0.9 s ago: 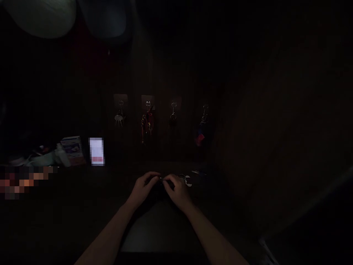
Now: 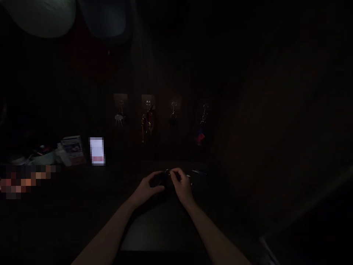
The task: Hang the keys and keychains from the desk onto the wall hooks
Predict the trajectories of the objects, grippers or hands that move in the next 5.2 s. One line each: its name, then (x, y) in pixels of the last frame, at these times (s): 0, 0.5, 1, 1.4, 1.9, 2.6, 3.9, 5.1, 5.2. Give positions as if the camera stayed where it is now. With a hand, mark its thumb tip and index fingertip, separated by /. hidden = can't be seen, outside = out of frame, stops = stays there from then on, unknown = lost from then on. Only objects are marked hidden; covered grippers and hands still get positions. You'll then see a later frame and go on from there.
black car key bunch: (163, 179) (165, 180) (167, 181) (171, 177) (177, 156) (175, 117) (172, 123) stops
left hand: (164, 187)/(164, 172) (160, 177)/(164, 179) (158, 174)/(164, 176) (155, 173)/(162, 175) (150, 169)/(154, 173) (145, 167)/(150, 171) (147, 167)/(151, 172) (154, 172)/(155, 177) (154, 172)/(156, 177)
right hand: (171, 172)/(169, 174) (173, 172)/(171, 173) (174, 171)/(172, 172) (181, 167)/(180, 169) (184, 147)/(182, 149) (179, 111)/(178, 114) (184, 150)/(183, 150) (194, 186)/(186, 185) (194, 187)/(186, 185)

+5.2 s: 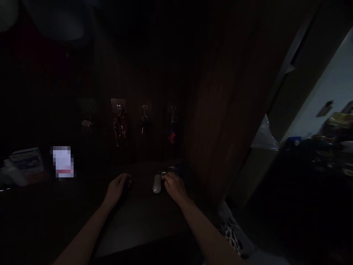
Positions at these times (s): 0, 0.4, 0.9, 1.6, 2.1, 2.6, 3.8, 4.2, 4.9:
keychain with gray fob: (158, 183) (159, 182) (163, 178) (159, 177) (150, 183) (151, 185) (151, 181) (150, 173) (153, 137)
left hand: (128, 173)/(131, 178) (141, 178)/(143, 180) (163, 183)/(158, 173) (154, 173)/(155, 171) (151, 176)/(156, 171) (151, 179)/(156, 173) (150, 177)/(153, 171) (145, 174)/(149, 169) (138, 172)/(138, 169)
right hand: (167, 180)/(161, 180) (168, 181)/(161, 180) (172, 176)/(165, 176) (172, 176)/(165, 176) (164, 178)/(161, 176) (162, 178)/(159, 178) (159, 163)/(156, 157) (153, 155)/(150, 150) (155, 123)/(151, 119)

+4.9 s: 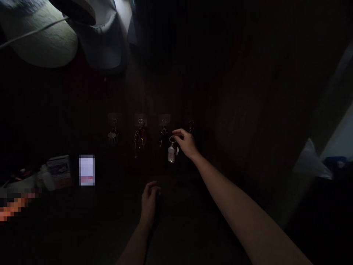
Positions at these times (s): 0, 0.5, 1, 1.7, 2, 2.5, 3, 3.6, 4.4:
keychain with gray fob: (173, 151) (168, 140) (165, 141) stops
keys with blue tag: (191, 184) (191, 184) (191, 184) (191, 184) (191, 184) (191, 184) (191, 184) (192, 185) (168, 195)
left hand: (157, 187)/(156, 184) (155, 185)/(154, 183) (156, 184)/(156, 184) (155, 184)/(155, 184) (156, 185)/(155, 184) (156, 186)/(155, 185) (157, 186)/(156, 186) (158, 187)/(158, 187) (169, 201)/(171, 189)
right hand: (176, 137)/(172, 134) (169, 125)/(165, 123) (167, 128)/(165, 125) (175, 140)/(171, 134) (178, 153)/(174, 147) (189, 173)/(186, 168) (204, 184)/(198, 177) (198, 192)/(197, 181) (180, 203)/(171, 190)

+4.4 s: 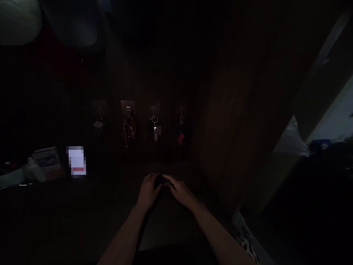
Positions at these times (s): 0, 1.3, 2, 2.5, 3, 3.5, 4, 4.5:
keys with blue tag: (161, 180) (164, 184) (166, 182) (171, 179) (184, 151) (185, 129) (183, 125) (183, 127)
left hand: (160, 185)/(161, 175) (161, 180)/(162, 180) (164, 178)/(164, 181) stops
right hand: (170, 187)/(161, 175) (164, 185)/(162, 181) (172, 175)/(168, 177) (176, 170)/(175, 174) (188, 143)/(187, 146) (189, 118)/(187, 121) (186, 114)/(184, 117) (185, 119)/(183, 118)

